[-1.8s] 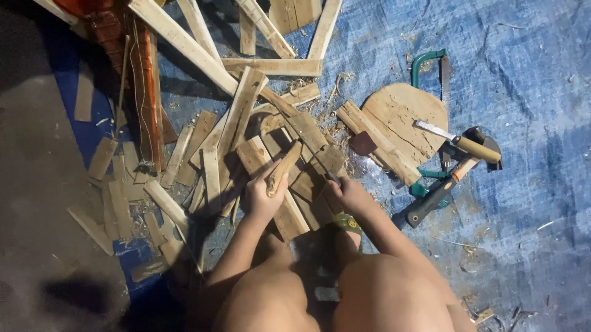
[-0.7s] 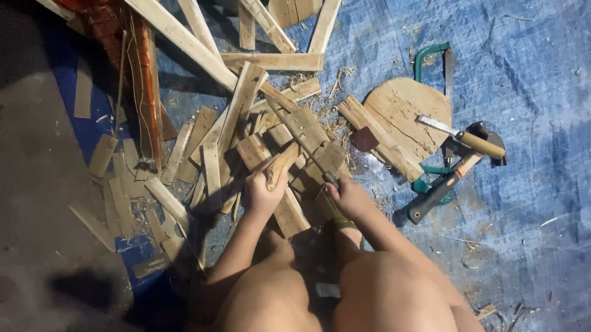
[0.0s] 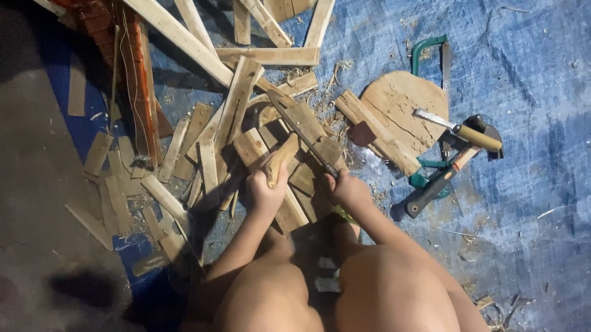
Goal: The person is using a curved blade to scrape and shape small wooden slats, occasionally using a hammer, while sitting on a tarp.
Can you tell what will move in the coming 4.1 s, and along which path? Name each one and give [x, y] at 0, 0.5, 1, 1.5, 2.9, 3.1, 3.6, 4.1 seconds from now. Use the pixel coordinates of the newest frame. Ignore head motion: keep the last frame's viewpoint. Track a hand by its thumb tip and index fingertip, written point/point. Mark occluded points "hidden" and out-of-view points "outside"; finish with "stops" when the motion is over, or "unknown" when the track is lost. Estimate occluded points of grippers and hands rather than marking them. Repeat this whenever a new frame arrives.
left hand: [289, 160]/[279, 171] [290, 164]/[282, 152] [291, 173]/[290, 152] [289, 167]/[280, 151] [287, 155]/[274, 169] [285, 155]/[275, 172] stops
right hand: [328, 176]/[342, 183] [329, 176]/[341, 182] [344, 176]/[352, 182] [342, 177]/[349, 183] [337, 178]/[344, 181] stops

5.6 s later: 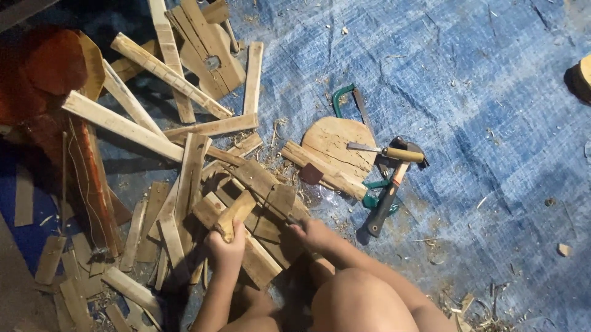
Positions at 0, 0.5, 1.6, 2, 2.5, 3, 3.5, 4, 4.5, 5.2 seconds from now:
long curved blade: [265, 202] [264, 203] [265, 202] [266, 202] [274, 195] [274, 195] [275, 191] [276, 191] [272, 191] [278, 192]
thick wooden stick: [235, 214] [234, 214] [235, 215] [234, 217] [243, 214] [247, 213] [251, 210] stops
left hand: [236, 222]/[235, 235] [235, 221]/[234, 232] [235, 223]/[235, 237] [234, 225]/[231, 231] [247, 224]/[238, 240] [257, 212]/[247, 229] [259, 216]/[249, 225] [260, 217]/[252, 213] stops
right hand: [296, 228]/[300, 235] [295, 230]/[302, 235] [296, 227]/[303, 231] [297, 227]/[305, 232] [300, 225]/[308, 226] [303, 225]/[311, 227] [304, 223]/[313, 226] [304, 224]/[312, 228] stops

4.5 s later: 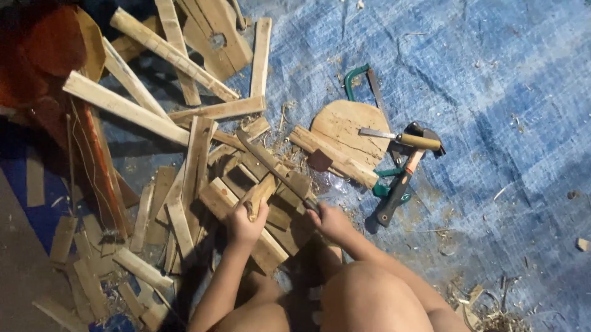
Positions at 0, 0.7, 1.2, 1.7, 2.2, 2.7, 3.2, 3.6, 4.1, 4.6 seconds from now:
left hand: [266, 201]/[258, 191] [266, 201]/[258, 194] [267, 200]/[259, 198] [265, 197]/[257, 210] [270, 196]/[264, 216] [273, 204]/[262, 191] [276, 208]/[257, 188] [260, 201]/[251, 186] [261, 199]/[253, 209] [263, 195]/[254, 210]

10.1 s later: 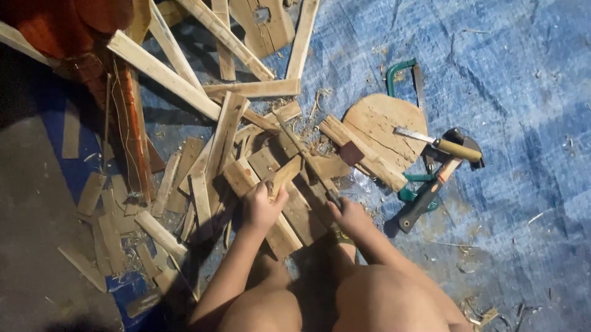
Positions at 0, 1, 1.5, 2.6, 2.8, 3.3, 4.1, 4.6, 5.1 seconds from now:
long curved blade: [307, 161] [346, 148] [351, 159] [348, 156] [350, 154] [337, 156] [310, 161] stops
thick wooden stick: [283, 177] [184, 199] [192, 200] [192, 195] stops
short flat wooden slat: [328, 167] [328, 167] [328, 167] [331, 169] [319, 167] [279, 173] [284, 169] stops
left hand: [287, 185]/[273, 191] [180, 231]/[187, 227] [232, 207]/[224, 211] [324, 183]/[310, 161] [304, 179]/[295, 172] [266, 194]/[258, 190] [282, 182]/[274, 176] [286, 184]/[275, 183] [283, 185]/[272, 183]
right hand: [329, 204]/[338, 208] [355, 201]/[360, 208] [359, 204]/[363, 211] [358, 207]/[362, 212] [356, 205]/[360, 211] [347, 207]/[353, 205] [335, 204]/[340, 213] [332, 203]/[339, 212] [334, 195]/[337, 205]

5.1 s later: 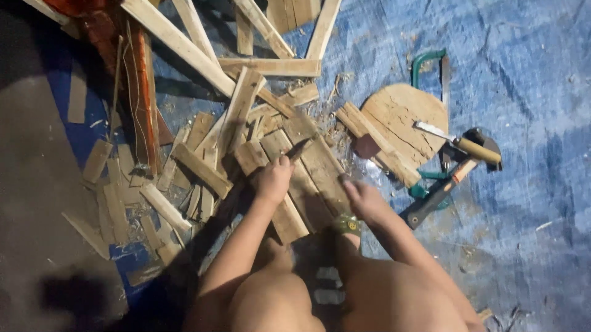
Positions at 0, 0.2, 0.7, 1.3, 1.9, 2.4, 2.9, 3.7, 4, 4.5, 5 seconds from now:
long curved blade: [323, 148] [316, 147] [320, 144] [311, 140] [311, 117] [308, 133] stops
right hand: [347, 184]/[348, 195] [337, 188]/[342, 197] [342, 186]/[347, 197] [336, 186]/[351, 191] [342, 177]/[344, 179] [337, 184]/[342, 197] [338, 185]/[345, 191] [334, 183]/[342, 197] [334, 178]/[343, 184] [342, 177]/[339, 197] [333, 179]/[343, 185]

